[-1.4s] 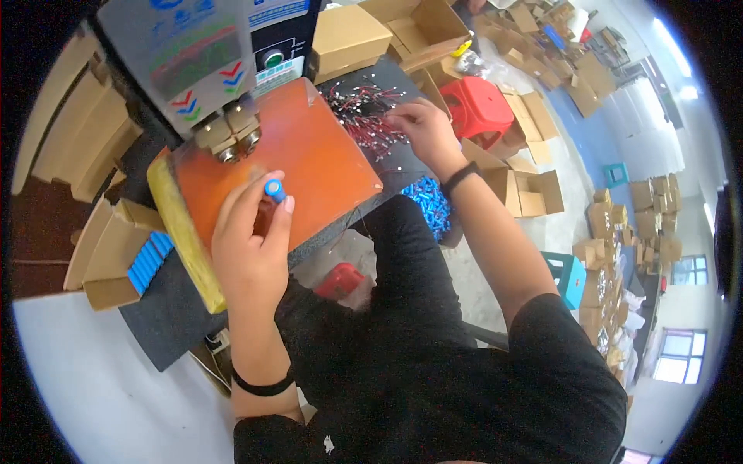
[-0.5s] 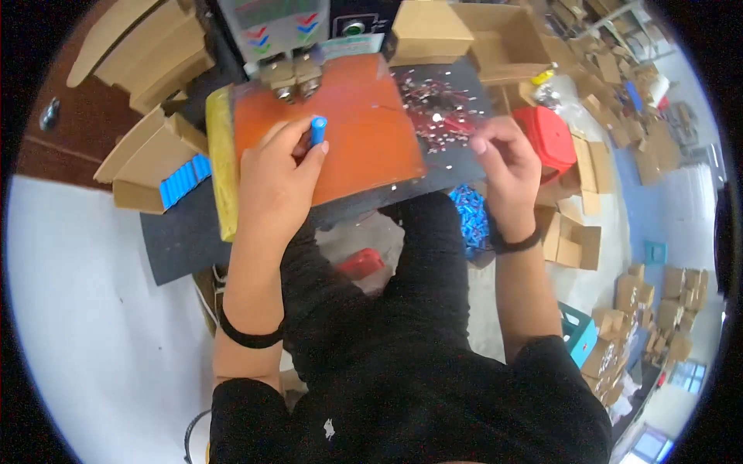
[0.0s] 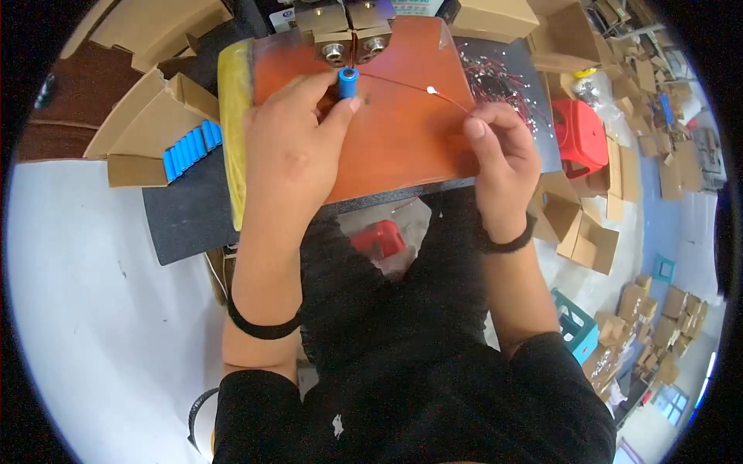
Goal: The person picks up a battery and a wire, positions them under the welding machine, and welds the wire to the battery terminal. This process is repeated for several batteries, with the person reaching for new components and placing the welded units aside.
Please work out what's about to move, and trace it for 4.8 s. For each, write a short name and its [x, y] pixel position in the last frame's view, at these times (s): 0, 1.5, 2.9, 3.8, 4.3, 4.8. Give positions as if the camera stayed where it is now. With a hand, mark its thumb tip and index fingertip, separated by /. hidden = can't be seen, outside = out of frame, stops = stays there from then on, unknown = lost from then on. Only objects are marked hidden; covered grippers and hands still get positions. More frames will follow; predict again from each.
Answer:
red and black wire lead: [434, 93] [436, 75] [429, 47] [387, 77] [390, 84] [385, 85]
left hand: [351, 105]/[338, 86] [354, 95]/[340, 74] [359, 110]/[326, 69] [353, 95]/[342, 80] [360, 91]/[347, 73] [359, 88]/[344, 67]
right hand: [468, 126]/[472, 123] [468, 115]/[469, 109] [457, 93]/[457, 83] [416, 85]/[409, 83] [422, 103]/[424, 98] [406, 95]/[409, 89]

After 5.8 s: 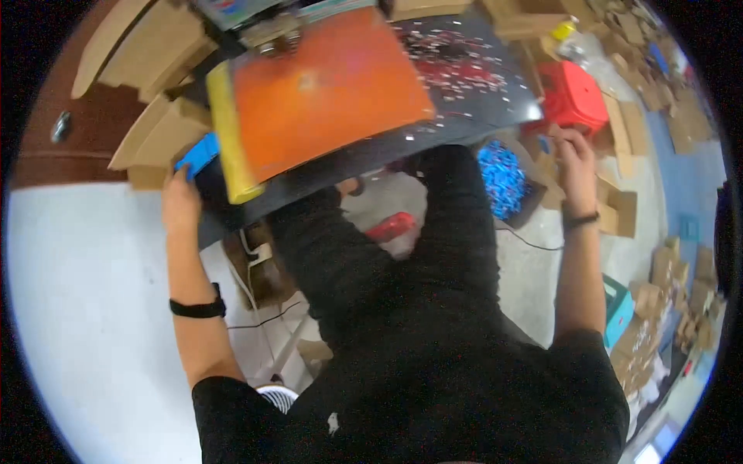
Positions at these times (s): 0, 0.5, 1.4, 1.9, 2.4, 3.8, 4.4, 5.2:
blue cylindrical battery: hidden hidden [210, 150] [314, 73] [304, 69] [308, 66] [420, 90] [525, 137]
red and black wire lead: hidden hidden [494, 13] [394, 37] [373, 45] [344, 61] [328, 77] hidden
left hand: [189, 175]/[186, 158] [184, 177]/[178, 161] [215, 158]/[200, 137] [318, 87]/[311, 70] [311, 82]/[298, 70] [309, 79]/[304, 74] [304, 78]/[289, 66] [187, 184]/[178, 171]
right hand: [563, 141]/[558, 141] [476, 91]/[477, 82] [518, 22]/[518, 22] [440, 40]/[434, 40] [422, 44]/[414, 43] [362, 47]/[361, 53] [343, 46]/[346, 57] [557, 127]/[554, 128]

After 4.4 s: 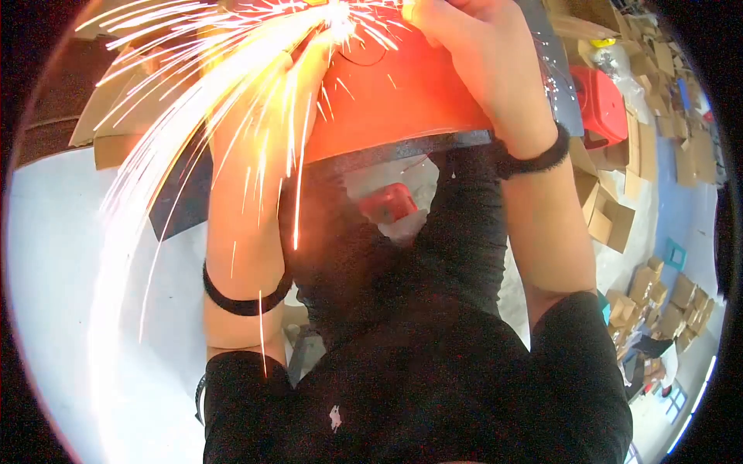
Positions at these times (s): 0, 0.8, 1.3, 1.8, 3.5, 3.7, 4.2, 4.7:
blue cylindrical battery: [488, 84] [569, 156] hidden hidden hidden hidden hidden hidden
blue cylindrical battery: hidden hidden [143, 142] [186, 215] [186, 240] [202, 186] [296, 27] [307, 21]
left hand: [347, 34]/[322, 14] [165, 152]/[155, 136] [147, 146]/[135, 135] [206, 178]/[195, 169] [194, 246]/[177, 229] [218, 200]/[197, 174] [303, 41]/[292, 28] [311, 37]/[294, 22]
right hand: [415, 5]/[415, 20] [604, 158]/[599, 156] [521, 68]/[526, 63] [547, 77]/[544, 74] [611, 173]/[592, 173] [561, 135]/[550, 142] [441, 80]/[440, 73] [444, 59]/[443, 59]

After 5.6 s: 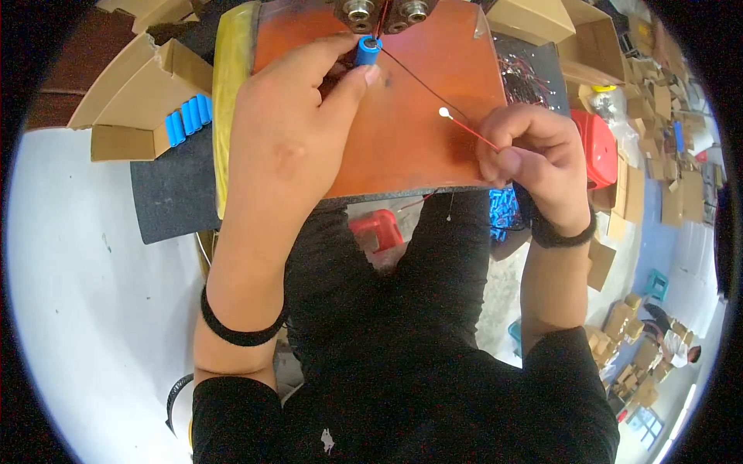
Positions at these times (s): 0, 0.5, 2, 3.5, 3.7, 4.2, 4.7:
red and black wire lead: [448, 113] [462, 68] [419, 51] hidden hidden hidden hidden
blue cylindrical battery: hidden hidden hidden [182, 105] [142, 127] [289, 97] [379, 57]
red and black wire lead: hidden hidden hidden hidden hidden [527, 111] [480, 88]
left hand: [377, 73]/[355, 45] [380, 72]/[351, 49] [373, 71]/[358, 58] [169, 115]/[164, 112] [143, 132]/[138, 124] [294, 123]/[279, 85] [382, 78]/[364, 48]
right hand: [500, 155]/[500, 154] [506, 127]/[496, 127] [445, 62]/[441, 81] [539, 125]/[538, 125] [531, 116]/[531, 116] [589, 162]/[590, 162] [533, 131]/[531, 126]

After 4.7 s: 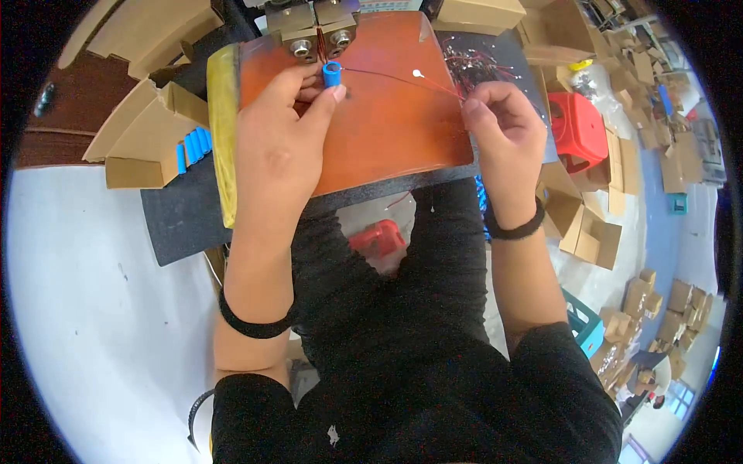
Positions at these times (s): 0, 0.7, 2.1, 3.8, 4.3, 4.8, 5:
red and black wire lead: [418, 81] [411, 72] [368, 69] hidden hidden hidden hidden
blue cylindrical battery: hidden hidden hidden hidden [155, 170] [159, 169] [169, 167]
left hand: [335, 91]/[321, 71] [336, 82]/[312, 64] [327, 95]/[317, 82] [177, 147]/[171, 139] [162, 172]/[153, 167] [170, 174]/[157, 164] [181, 176]/[166, 163]
right hand: [470, 105]/[468, 101] [462, 92]/[460, 88] [402, 68]/[410, 75] [535, 143]/[541, 135] [519, 88]/[523, 83] [527, 98]/[525, 91] [521, 98]/[518, 88]

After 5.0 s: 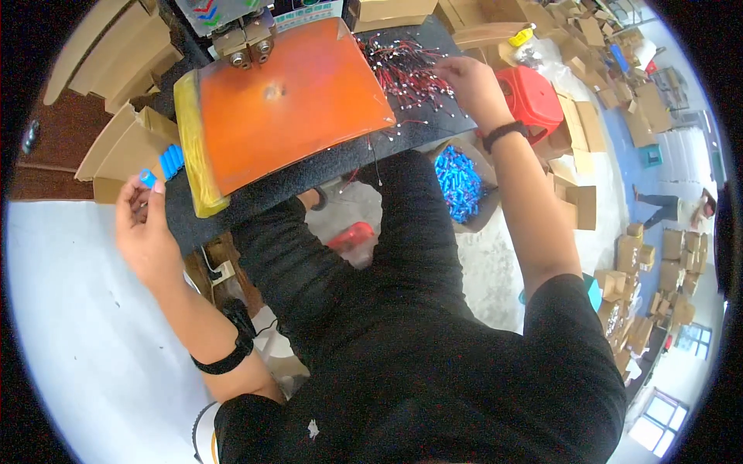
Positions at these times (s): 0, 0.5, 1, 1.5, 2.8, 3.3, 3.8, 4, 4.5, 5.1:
blue cylindrical battery: [147, 179] [159, 179] [234, 129] [266, 93] [267, 78] [276, 105] [266, 82] [264, 83] [263, 81] [261, 75]
red and black wire lead: hidden hidden [477, 35] [327, 57] [342, 58] [314, 64] [276, 53] [278, 56] [277, 55] [270, 67]
left hand: [157, 184]/[144, 177] [171, 183]/[157, 176] [240, 139]/[224, 124] [268, 102]/[260, 89] [274, 89]/[259, 85] [281, 107]/[271, 90] [273, 93]/[256, 85] [272, 95]/[256, 87] [268, 94]/[259, 88] [267, 91]/[257, 88]
right hand: [443, 71]/[439, 64] [457, 79]/[454, 70] [501, 41]/[501, 34] [382, 45]/[387, 35] [379, 47]/[384, 37] [351, 47]/[352, 32] [312, 39]/[313, 31] [313, 45]/[313, 36] [309, 46]/[306, 39] [315, 40]/[313, 34]

